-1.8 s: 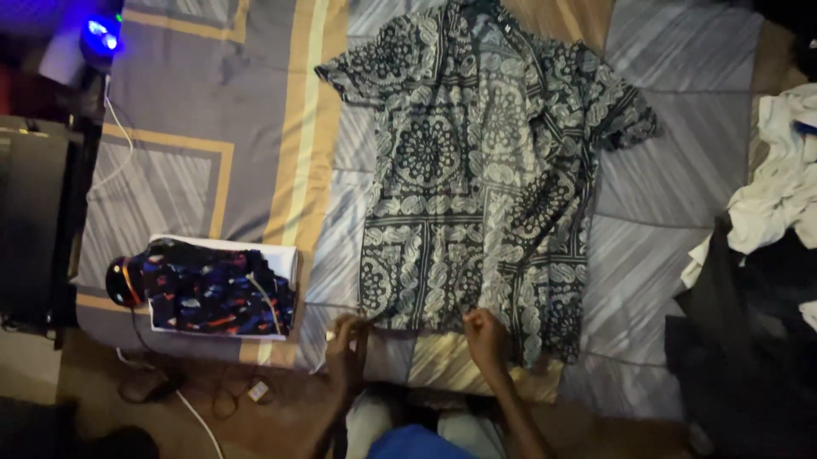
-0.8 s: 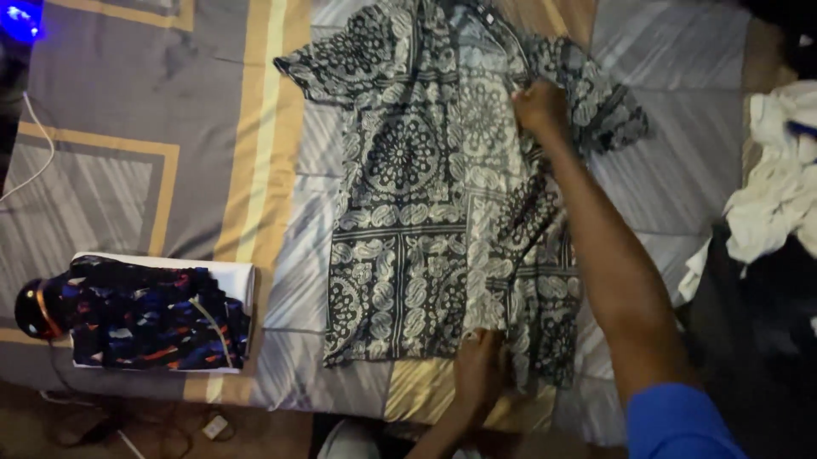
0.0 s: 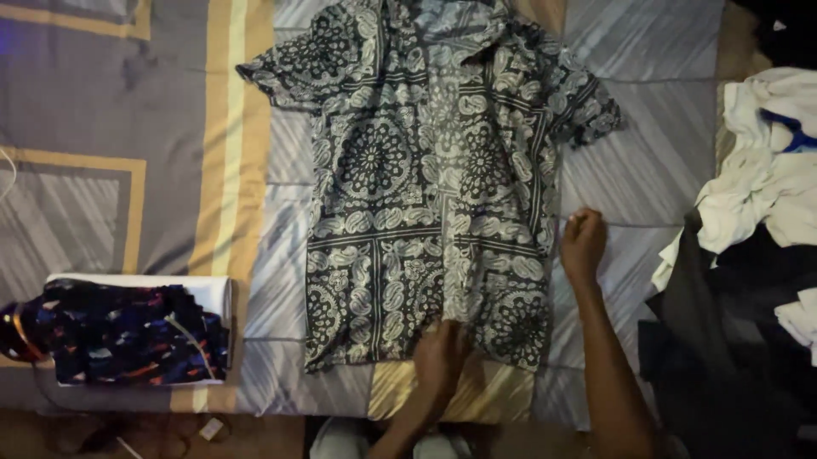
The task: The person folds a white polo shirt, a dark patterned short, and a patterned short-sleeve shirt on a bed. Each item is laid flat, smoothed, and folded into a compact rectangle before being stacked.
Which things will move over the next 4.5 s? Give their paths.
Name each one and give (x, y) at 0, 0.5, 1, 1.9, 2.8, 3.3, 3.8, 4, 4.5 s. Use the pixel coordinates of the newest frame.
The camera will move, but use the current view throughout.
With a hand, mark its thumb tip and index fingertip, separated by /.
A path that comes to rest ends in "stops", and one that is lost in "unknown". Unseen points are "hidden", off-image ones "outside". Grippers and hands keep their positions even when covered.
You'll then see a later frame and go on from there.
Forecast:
black and white paisley short-sleeve shirt: (437, 191) (426, 211) (435, 184) (442, 165) (429, 182) (443, 183) (427, 165) (420, 171) (430, 171)
left hand: (459, 332)/(456, 328) (440, 188)/(426, 190) (448, 37)/(443, 48) outside (431, 76)/(430, 65) (427, 87)/(427, 76) (429, 82)/(427, 68) (423, 91)/(420, 78) (435, 238)/(428, 233)
right hand: (574, 215)/(579, 213) (580, 142)/(598, 148) (630, 124)/(632, 110) (637, 116)/(643, 103) (656, 77)/(677, 72) (466, 32)/(468, 37) (483, 3)/outside (469, 76)/(469, 80) (506, 351)/(531, 330)

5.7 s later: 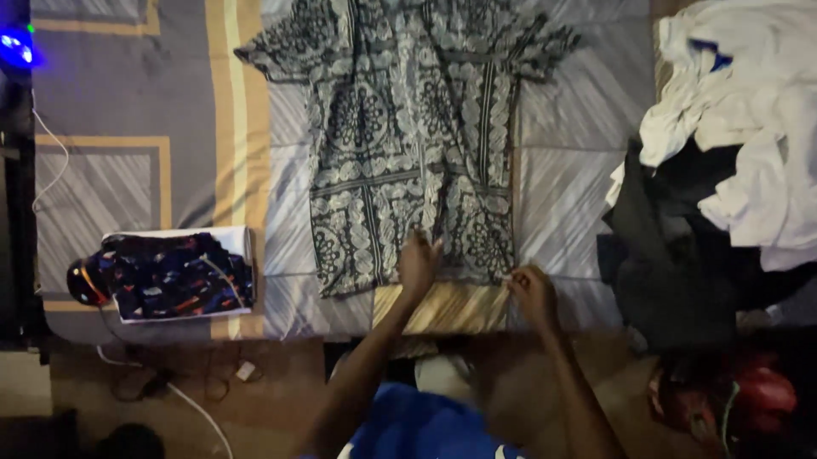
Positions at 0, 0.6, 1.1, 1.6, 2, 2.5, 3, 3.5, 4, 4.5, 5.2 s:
black and white paisley short-sleeve shirt: (414, 134) (406, 142) (404, 137) (396, 127) (395, 130) (398, 131) (397, 123) (402, 127) (402, 123) (404, 126) (395, 118)
left hand: (439, 244)/(425, 243) (412, 283)/(396, 278) (397, 274)/(392, 266) (369, 199)/(361, 185) (292, 158)/(279, 152) (234, 62)/(208, 50) outside outside outside (429, 2)/outside outside
right hand: (507, 285)/(510, 276) (514, 296)/(513, 282) (399, 224)/(402, 215) (410, 116)/(417, 122) (394, 134)/(417, 128) (397, 134)/(418, 129) stops

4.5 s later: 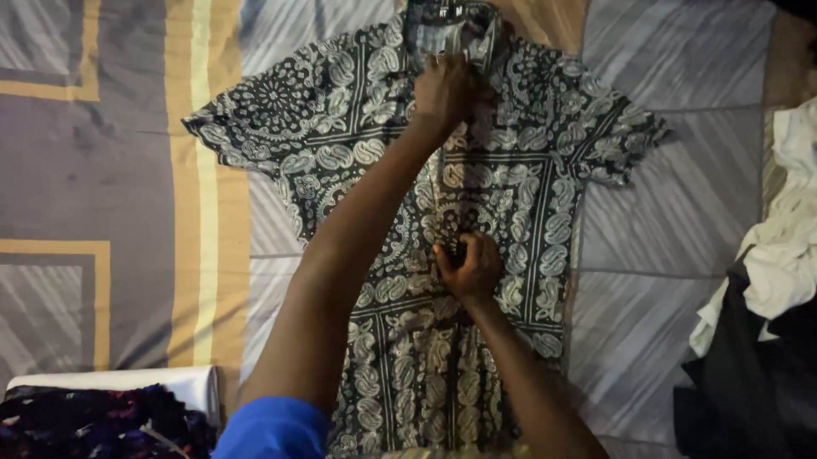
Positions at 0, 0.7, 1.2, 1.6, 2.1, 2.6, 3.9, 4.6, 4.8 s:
black and white paisley short-sleeve shirt: (444, 240) (435, 234) (449, 235) (435, 265) (441, 248) (433, 246) (434, 258) (437, 268) (434, 261)
left hand: (481, 85)/(465, 68) (412, 68)/(399, 56) (419, 104)/(399, 78) (387, 395)/(372, 371) (348, 410)/(323, 406) (313, 408)/(314, 409) (432, 426)/(437, 417) (352, 441)/(346, 421) (339, 379)/(325, 358)
right hand: (436, 246)/(461, 239) (440, 253)/(459, 240) (450, 251)/(464, 239) (503, 281)/(497, 281) (542, 403)/(559, 406) (552, 410)/(554, 406) (454, 442)/(451, 432) outside/(423, 426) outside/(424, 429)

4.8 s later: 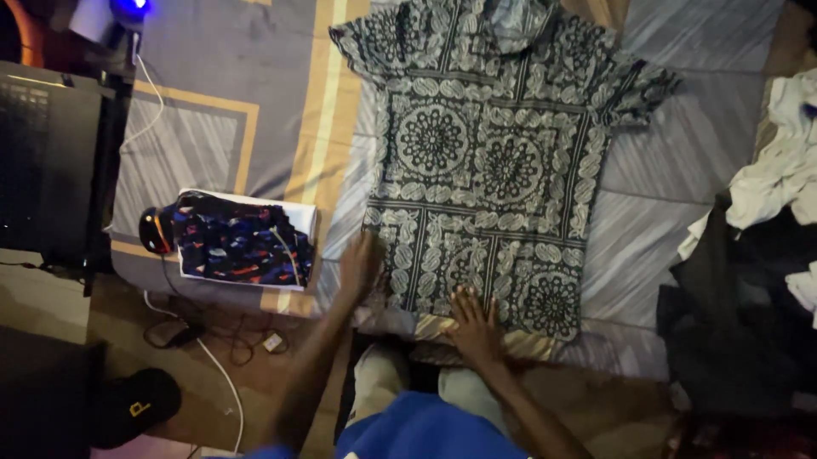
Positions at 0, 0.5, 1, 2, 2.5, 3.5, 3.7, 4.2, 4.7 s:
black and white paisley short-sleeve shirt: (483, 166) (483, 166) (488, 162) (489, 153) (495, 151) (500, 151) (501, 151) (497, 161) (515, 146)
left hand: (382, 254)/(375, 232) (409, 186)/(388, 147) (368, 88)/(353, 75) (395, 62)/(372, 31) (458, 108)/(443, 74) (466, 98)/(451, 64) stops
right hand: (442, 330)/(451, 295) (446, 325)/(452, 292) (419, 262)/(444, 236) (420, 263)/(444, 228) (435, 244)/(448, 229) (721, 64)/(727, 56) (721, 49)/(723, 49) (736, 57)/(743, 49) (553, 18)/outside

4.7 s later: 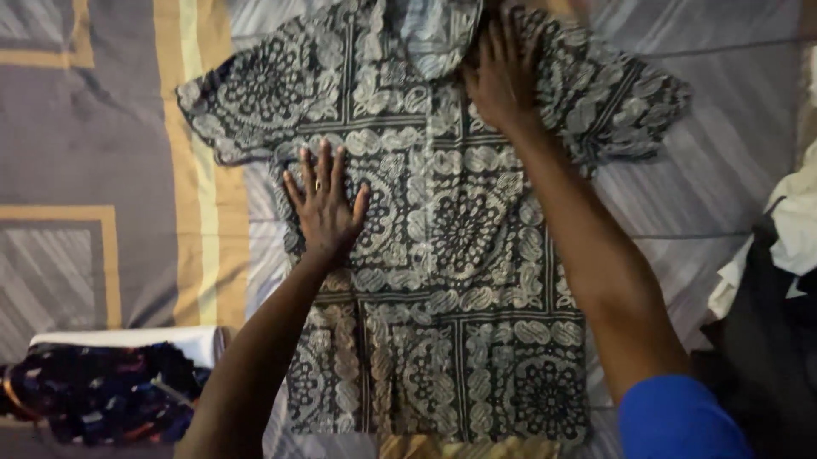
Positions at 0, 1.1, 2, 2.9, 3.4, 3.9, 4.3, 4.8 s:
black and white paisley short-sleeve shirt: (434, 219) (434, 219) (434, 241) (441, 258) (481, 237) (482, 229) (478, 240) (485, 225)
left hand: (367, 188)/(341, 148) (330, 259)/(319, 245) (342, 381)/(306, 369) (361, 402)/(358, 382) (452, 407)/(453, 382) (449, 421)/(453, 400) (451, 419)/(450, 407) (474, 431)/(462, 401)
right hand: (459, 65)/(483, 30) (264, 150)/(278, 135) (234, 146)/(245, 105) (354, 76)/(359, 79) (473, 87)/(493, 90) (483, 103)/(501, 96) (434, 153)/(449, 111) (521, 137)/(534, 125)

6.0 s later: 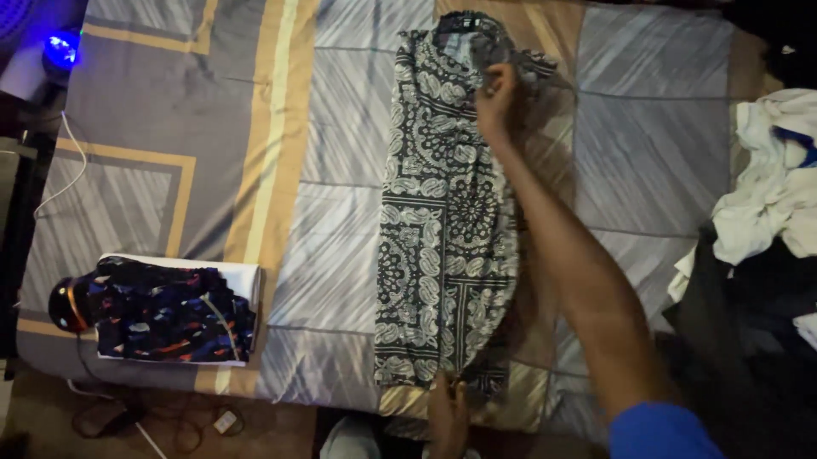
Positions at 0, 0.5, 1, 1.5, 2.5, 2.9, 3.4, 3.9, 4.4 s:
left hand: (462, 381)/(461, 380) (454, 381)/(449, 388) (430, 90)/(420, 71) (415, 78)/(405, 56) (443, 293)/(434, 268) (439, 373)/(439, 344) (409, 389)/(426, 387) (412, 397)/(425, 387) (418, 397)/(430, 383)
right hand: (484, 90)/(492, 69) (465, 122)/(470, 115) (460, 248)/(469, 248) (461, 251)/(468, 250) (456, 256)/(465, 251) (444, 359)/(454, 335) (450, 425)/(456, 388) (452, 422)/(458, 395) (459, 395)/(459, 388)

